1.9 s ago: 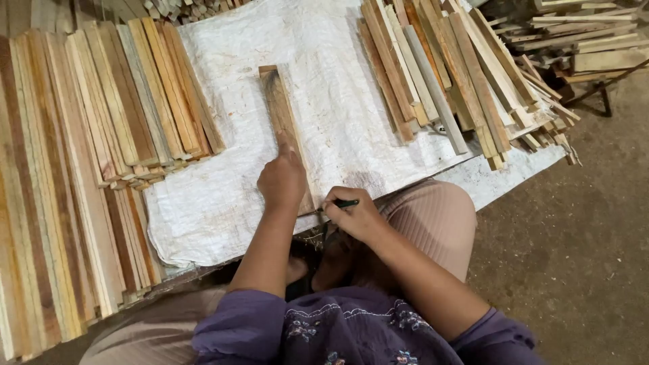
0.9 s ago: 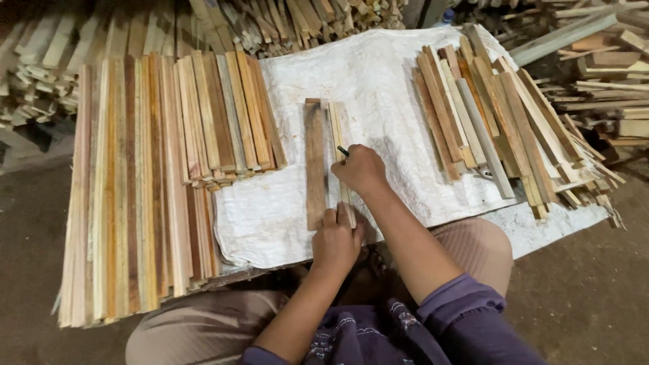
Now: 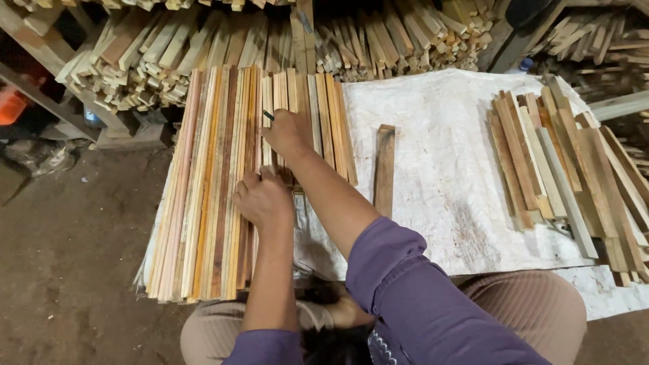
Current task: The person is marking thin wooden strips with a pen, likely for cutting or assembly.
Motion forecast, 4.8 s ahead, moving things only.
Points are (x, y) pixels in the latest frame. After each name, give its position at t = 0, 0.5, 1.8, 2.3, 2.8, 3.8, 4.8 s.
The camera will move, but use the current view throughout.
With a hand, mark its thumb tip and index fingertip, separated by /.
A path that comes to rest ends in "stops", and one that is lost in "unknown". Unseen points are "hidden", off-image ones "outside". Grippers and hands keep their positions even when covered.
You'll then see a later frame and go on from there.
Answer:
dark pen: (269, 116) (415, 178) (536, 186) (468, 227) (442, 230) (445, 230) (428, 236)
whitish wooden strip: (532, 154) (532, 154) (521, 143) (429, 173) (419, 176) (422, 177) (420, 183)
left hand: (272, 176)/(262, 169) (383, 217)/(359, 202) (285, 182)/(271, 171) (270, 174)/(261, 176) (260, 169)/(256, 172) (258, 176)/(254, 172) (394, 221)/(372, 206)
right hand: (271, 128)/(278, 129) (401, 177)/(409, 171) (524, 187)/(537, 185) (457, 222)/(460, 219) (432, 229)/(438, 226) (435, 228)/(439, 227) (420, 237)/(424, 226)

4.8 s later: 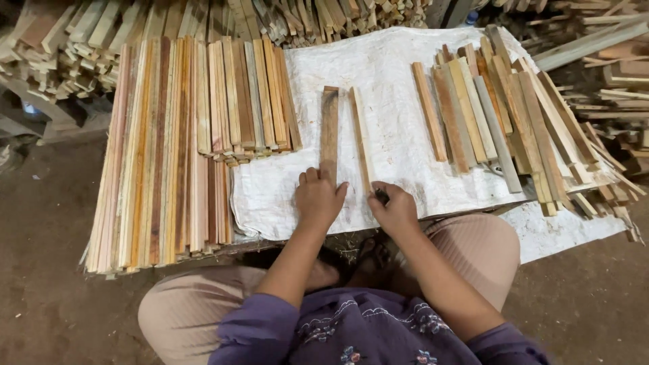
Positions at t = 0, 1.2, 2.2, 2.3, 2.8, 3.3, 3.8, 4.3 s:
dark pen: (380, 196) (371, 219) (368, 218) (367, 217) (366, 220) (367, 219) (368, 219) (376, 200)
whitish wooden strip: (361, 142) (347, 155) stops
left hand: (345, 184)/(325, 173) (347, 190)/(322, 175) (346, 186)/(330, 176) (348, 186)/(331, 175) (340, 160)/(324, 157) (341, 143)/(326, 143) (337, 143)/(331, 135) (337, 144)/(333, 135)
right hand: (372, 197)/(376, 187) (357, 225)/(365, 202) (361, 225)/(360, 198) (361, 225)/(358, 196) (355, 224)/(352, 197) (354, 224)/(355, 196) (356, 223)/(357, 195) (361, 202)/(365, 195)

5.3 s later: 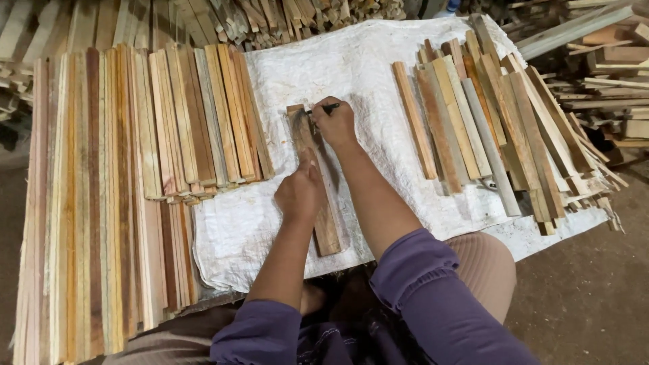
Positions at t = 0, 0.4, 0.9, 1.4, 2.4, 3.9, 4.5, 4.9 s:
dark pen: (323, 108) (330, 135) (341, 174) (349, 210) (380, 234) (255, 123) (328, 176) (372, 207)
brown wooden template with dark stain: (311, 176) (311, 176) (310, 172) (308, 173) (290, 173) (281, 185) (298, 173) (289, 175)
whitish wooden strip: (326, 174) (325, 180) (322, 171) (320, 174) (315, 168) (148, 124) stops
orange-tan wooden strip: (414, 120) (414, 120) (414, 120) (414, 120) (414, 120) (414, 120) (414, 110) (337, 152)
left hand: (314, 164)/(311, 162) (310, 164)/(308, 158) (310, 161)/(305, 152) (317, 158)/(306, 153) (338, 218)/(317, 197) (243, 197)/(230, 187) (317, 206)/(288, 190) (311, 209)/(283, 192)
right hand: (317, 110)/(313, 112) (323, 137)/(319, 140) (335, 173)/(330, 178) (340, 210)/(337, 215) (364, 219)/(357, 236) (240, 131)/(249, 120) (420, 167)/(435, 166) (361, 210)/(372, 213)

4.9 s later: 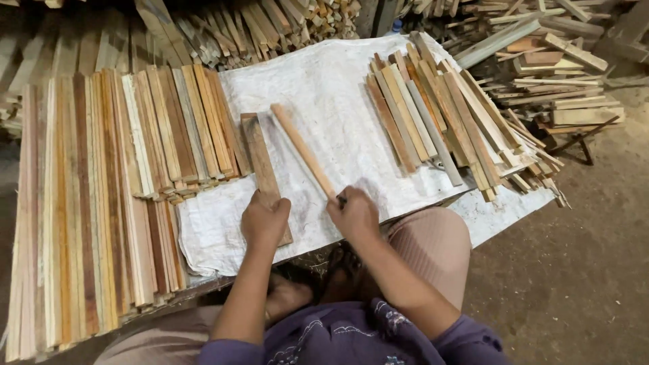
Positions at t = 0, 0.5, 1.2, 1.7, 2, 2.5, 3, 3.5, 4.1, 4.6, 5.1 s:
dark pen: (341, 201) (333, 253) (334, 229) (333, 232) (334, 234) (333, 235) (332, 236) stops
brown wooden template with dark stain: (265, 176) (276, 180) (288, 175) (288, 177) (289, 178) (290, 178) (291, 177) (291, 177) stops
orange-tan wooden strip: (305, 154) (292, 179) (297, 171) (300, 175) (301, 175) (301, 174) stops
left hand: (286, 205)/(261, 195) (303, 205)/(278, 202) (290, 159)/(271, 159) (287, 161)/(271, 159) (288, 161)/(272, 159) (288, 162)/(273, 159) (288, 162)/(273, 159) (286, 161)/(275, 158) (285, 159)/(275, 158) (288, 160)/(276, 157) (293, 158)/(288, 157)
right hand: (332, 204)/(342, 206) (312, 256)/(315, 236) (316, 230)/(318, 213) (325, 242)/(321, 218) (327, 240)/(320, 218) (325, 240)/(319, 220) stops

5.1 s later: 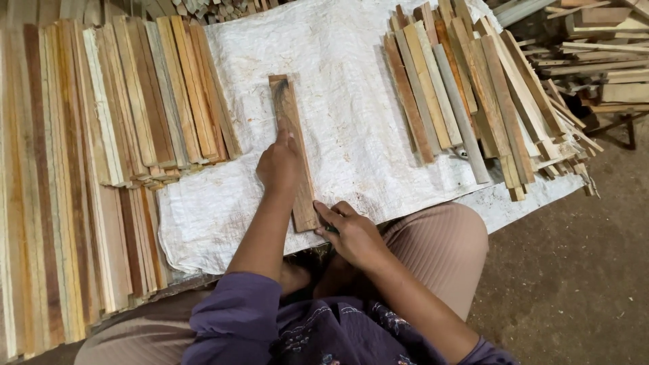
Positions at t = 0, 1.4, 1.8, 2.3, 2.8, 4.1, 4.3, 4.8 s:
dark pen: (328, 225) (319, 91) (304, 84) (313, 118) (326, 172) (300, 142) (260, 103) (115, 74)
brown wooden template with dark stain: (291, 152) (288, 153) (287, 151) (283, 154) (283, 156) (221, 176) stops
orange-tan wooden strip: (302, 151) (303, 154) (302, 153) (300, 156) (298, 154) (292, 161) (241, 123) (109, 105)
left hand: (291, 134)/(286, 131) (288, 138)/(286, 140) (289, 137)/(288, 139) (284, 136)/(281, 127) (288, 132)/(286, 132) (317, 211)/(307, 200) (289, 210)/(264, 189) (149, 166)/(131, 159)
right hand: (318, 234)/(316, 207) (304, 88)/(303, 84) (295, 82)/(294, 83) (302, 119)/(299, 123) (315, 172)/(312, 177) (295, 157)/(308, 152) (253, 122)/(271, 118) (118, 89)/(135, 86)

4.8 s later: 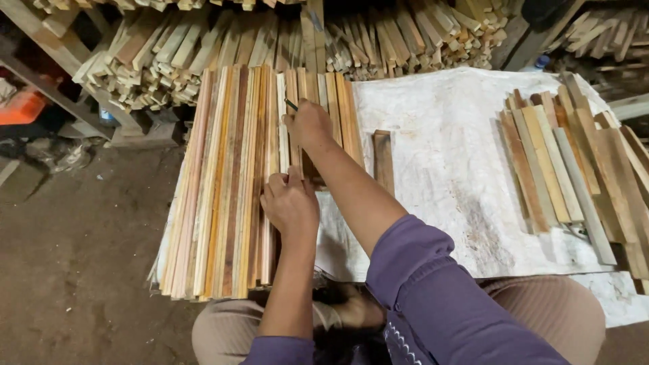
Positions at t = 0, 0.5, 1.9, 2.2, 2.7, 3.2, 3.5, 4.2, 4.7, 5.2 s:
dark pen: (291, 105) (354, 136) (432, 262) (460, 257) (453, 268) (443, 266) (444, 266) (447, 265) (444, 266) (462, 170)
brown wooden template with dark stain: (384, 174) (384, 174) (421, 192) (434, 198) (440, 198) (434, 191) (431, 193) (435, 193) stops
orange-tan wooden strip: (294, 127) (303, 124) (315, 125) stops
wooden strip with brown and cream faces: (523, 170) (523, 170) (451, 195) (443, 200) (446, 198) (438, 193) (436, 195) (438, 194) (439, 194) (434, 197)
left hand: (301, 177)/(293, 169) (309, 185)/(294, 170) (396, 198)/(378, 190) (416, 204)/(401, 195) (422, 204)/(408, 201) (415, 168)/(401, 163) (413, 171)/(396, 164) (416, 172)/(398, 159) (419, 174)/(412, 165) (419, 173)/(413, 164)
right hand: (290, 116)/(299, 116) (341, 140)/(344, 139) (424, 262)/(444, 234) (442, 254)/(452, 229) (432, 273)/(440, 238) (429, 271)/(438, 236) (428, 271)/(437, 237) (435, 271)/(437, 236) (434, 271)/(435, 235) (476, 151)/(443, 166)

